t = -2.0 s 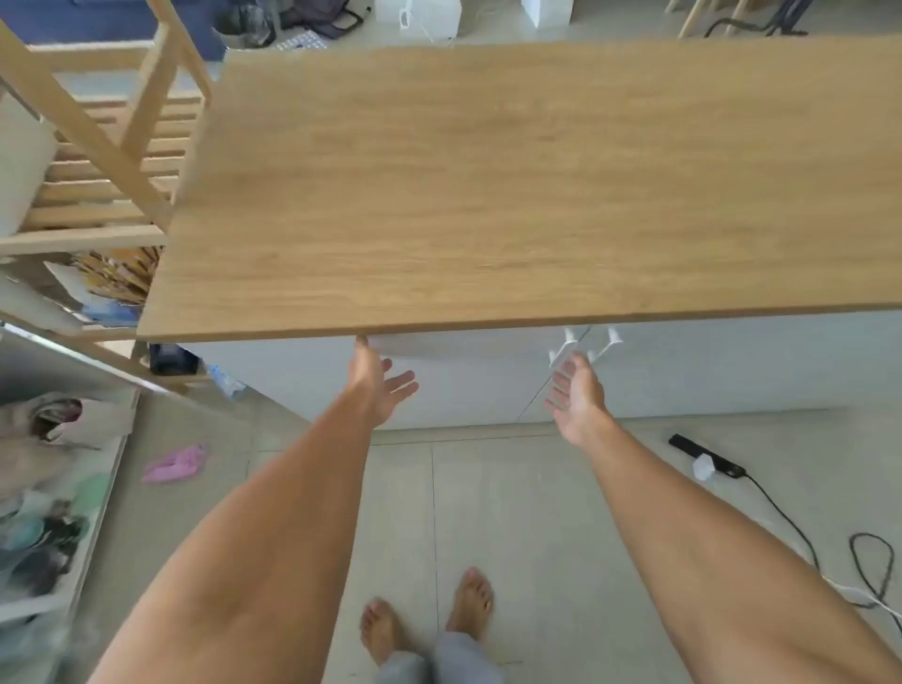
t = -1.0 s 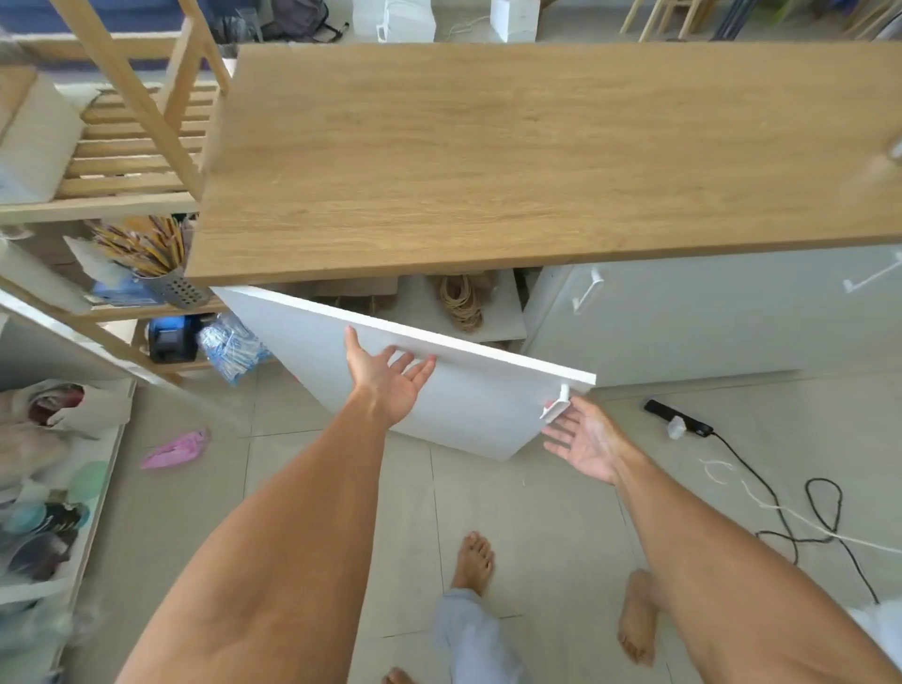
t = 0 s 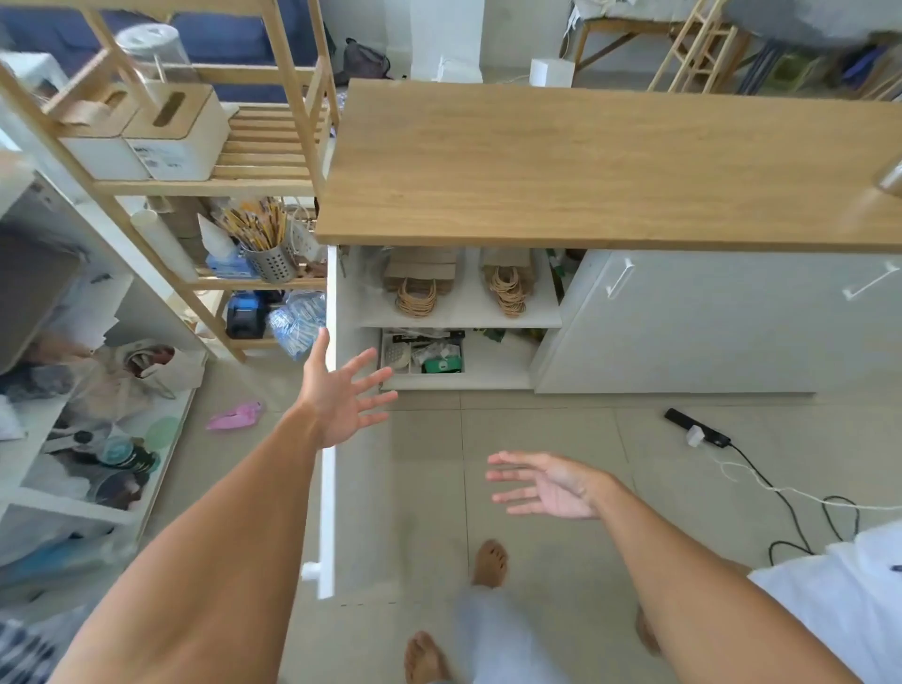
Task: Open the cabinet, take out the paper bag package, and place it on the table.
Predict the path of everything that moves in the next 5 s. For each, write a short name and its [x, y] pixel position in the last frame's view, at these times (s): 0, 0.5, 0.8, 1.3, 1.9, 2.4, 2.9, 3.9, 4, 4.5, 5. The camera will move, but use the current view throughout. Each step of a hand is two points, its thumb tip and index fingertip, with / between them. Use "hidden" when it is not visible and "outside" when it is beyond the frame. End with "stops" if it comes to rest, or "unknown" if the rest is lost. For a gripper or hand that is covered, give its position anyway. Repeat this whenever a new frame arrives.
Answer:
white cabinet door: [352, 451] [330, 438] stops
plastic package of small paper bags: [507, 274] [507, 274] [507, 274] [507, 274] [510, 301] [523, 241] [550, 130] [566, 147] stops
left hand: [330, 329]/[378, 353] [439, 293]/[437, 312] [481, 276]/[473, 291] [484, 256]/[484, 275] [497, 297]/[487, 318] [503, 232]/[480, 270] [534, 110]/[519, 146] [480, 148]/[486, 190] [453, 158]/[469, 205] [396, 265]/[374, 284] [398, 264]/[389, 280]
right hand: [500, 462]/[488, 467] [536, 309]/[530, 324] [539, 269]/[545, 284] [528, 252]/[529, 272] [527, 289]/[518, 307] [556, 220]/[533, 250] [579, 107]/[567, 147] [612, 160]/[597, 193] [592, 190]/[577, 219] [478, 285]/[483, 299] [446, 264]/[456, 278]

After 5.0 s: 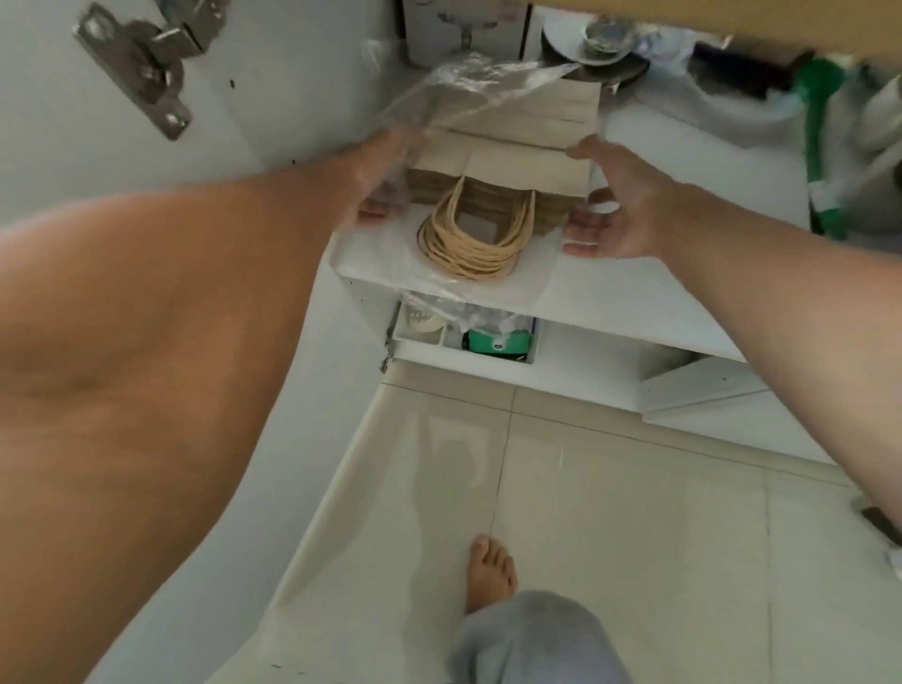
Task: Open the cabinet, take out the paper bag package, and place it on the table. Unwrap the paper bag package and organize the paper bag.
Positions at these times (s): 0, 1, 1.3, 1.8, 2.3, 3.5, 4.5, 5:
plastic package of large paper bags: [493, 169] outside hidden hidden outside outside stops
right hand: [562, 154]/[574, 196] outside/[810, 610] unknown

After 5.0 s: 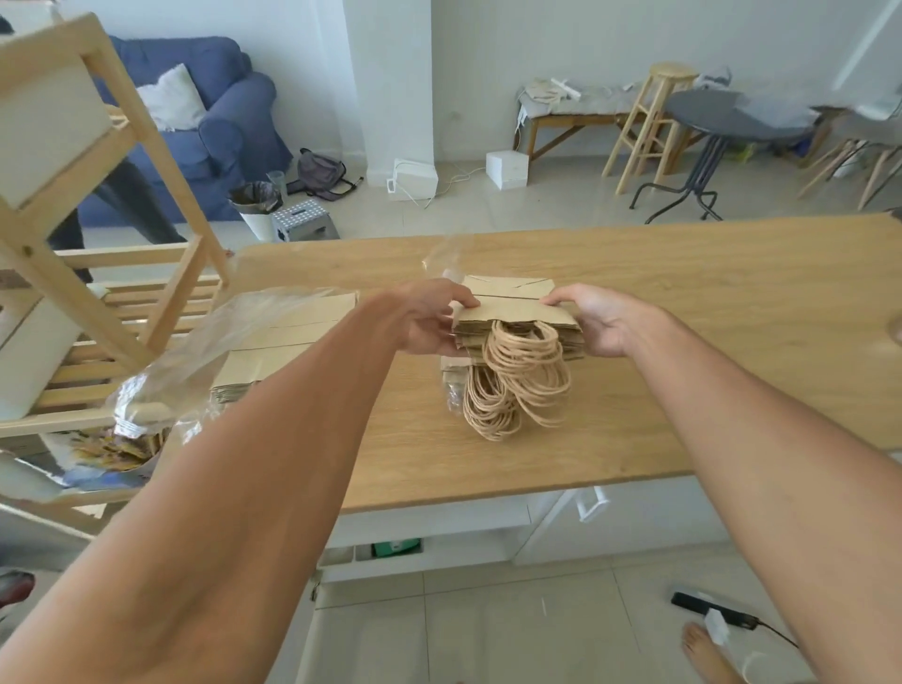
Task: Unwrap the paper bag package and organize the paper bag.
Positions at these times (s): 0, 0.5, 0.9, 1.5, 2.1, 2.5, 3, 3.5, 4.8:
stack of small brown paper bags: [516, 322] [434, 368] [362, 420] [406, 410] [383, 413] [384, 417] [392, 414] stops
left hand: [477, 317]/[467, 319] [341, 399]/[378, 337] [330, 448]/[341, 441] [429, 428]/[393, 373] [397, 418]/[370, 378] [389, 412]/[364, 385] [393, 412]/[369, 387] [385, 412]/[367, 390] [393, 411]/[382, 390]
right hand: [539, 311]/[541, 307] [491, 379]/[482, 333] [391, 446]/[404, 439] [391, 374]/[423, 397] [396, 375]/[414, 360] [377, 389]/[396, 362] [390, 386]/[404, 345] [368, 383]/[385, 352] [365, 387]/[384, 343]

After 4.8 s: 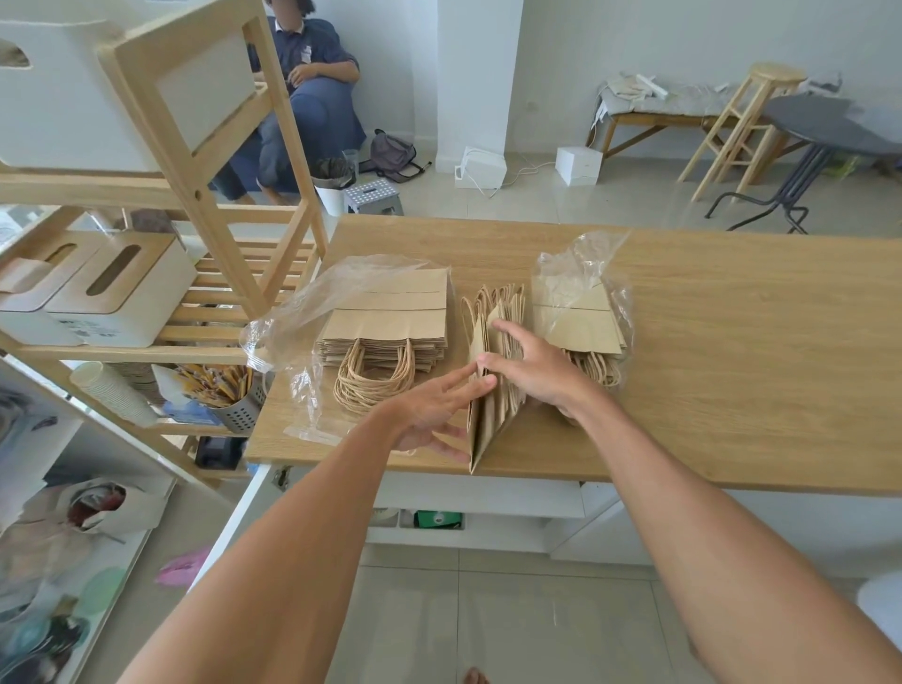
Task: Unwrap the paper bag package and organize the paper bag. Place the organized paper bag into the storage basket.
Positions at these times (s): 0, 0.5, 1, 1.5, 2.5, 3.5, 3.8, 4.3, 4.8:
stack of small brown paper bags: [495, 384] [504, 386] [493, 337] [490, 374] outside [74, 27] [95, 50] [58, 6] [58, 6]
left hand: [500, 380]/[480, 361] [512, 374]/[496, 375] [468, 350]/[470, 335] [461, 379]/[453, 364] outside outside outside outside [185, 199]/[212, 194]
right hand: [474, 353]/[489, 316] [499, 366]/[510, 316] [517, 363]/[547, 307] [514, 391]/[521, 363] outside [127, 16]/outside outside/[131, 61] outside [292, 142]/[319, 200]

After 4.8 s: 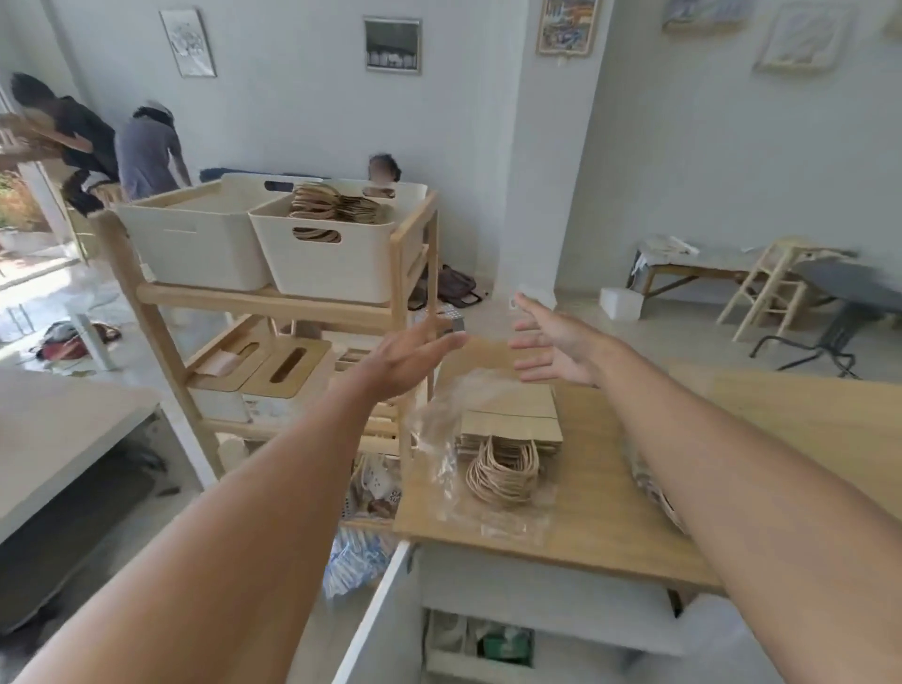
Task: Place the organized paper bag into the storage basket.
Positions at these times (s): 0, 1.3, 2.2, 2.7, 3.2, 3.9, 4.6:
stack of large brown paper bags: hidden [515, 416] [591, 457] [626, 463] [648, 490] [640, 476] [638, 473]
left hand: [468, 332]/[453, 326] [476, 414]/[478, 420] [520, 442]/[543, 450] [549, 437]/[569, 450] [695, 469]/[635, 429] [657, 447]/[601, 429] [655, 445]/[605, 430]
right hand: [514, 299]/[510, 333] [551, 430]/[550, 431] [656, 453]/[640, 450] [693, 459]/[686, 451] [647, 420]/[653, 437] [644, 429]/[644, 426] [644, 417]/[636, 409]

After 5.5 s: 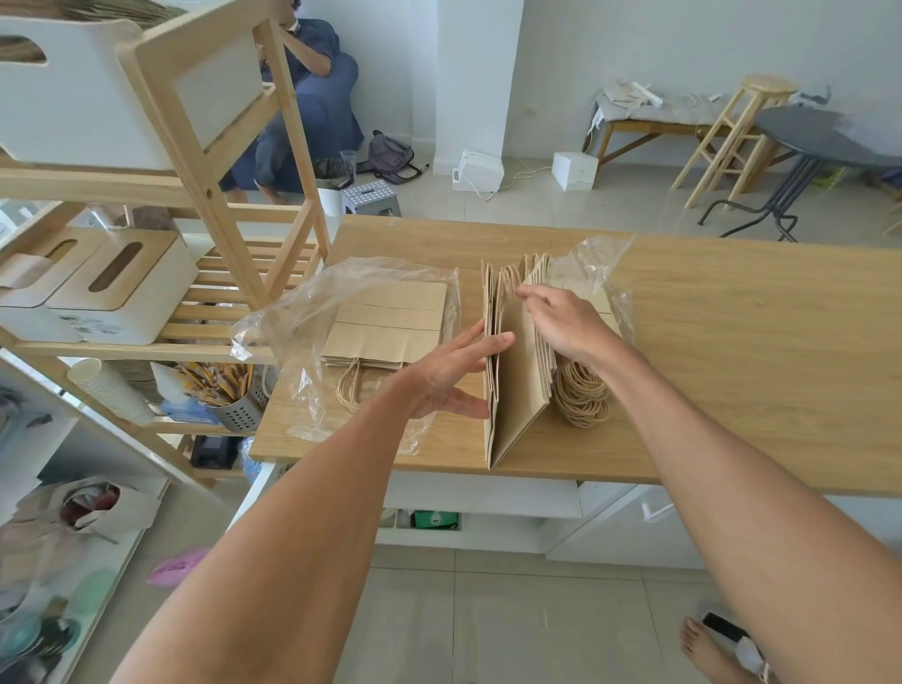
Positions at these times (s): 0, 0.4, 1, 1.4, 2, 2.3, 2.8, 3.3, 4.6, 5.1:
stack of large brown paper bags: [516, 367] [523, 366] [531, 345] [512, 347] [499, 371] [391, 330] hidden outside outside outside
left hand: [518, 336]/[483, 321] [511, 339]/[479, 332] [473, 345]/[475, 352] [453, 352]/[457, 320] [448, 366]/[426, 328] [344, 307]/[322, 246] outside outside outside outside
right hand: [524, 292]/[517, 282] [541, 303]/[529, 269] [567, 324]/[586, 270] [548, 364]/[576, 318] [549, 391]/[550, 362] [493, 336]/[495, 290] outside outside outside outside

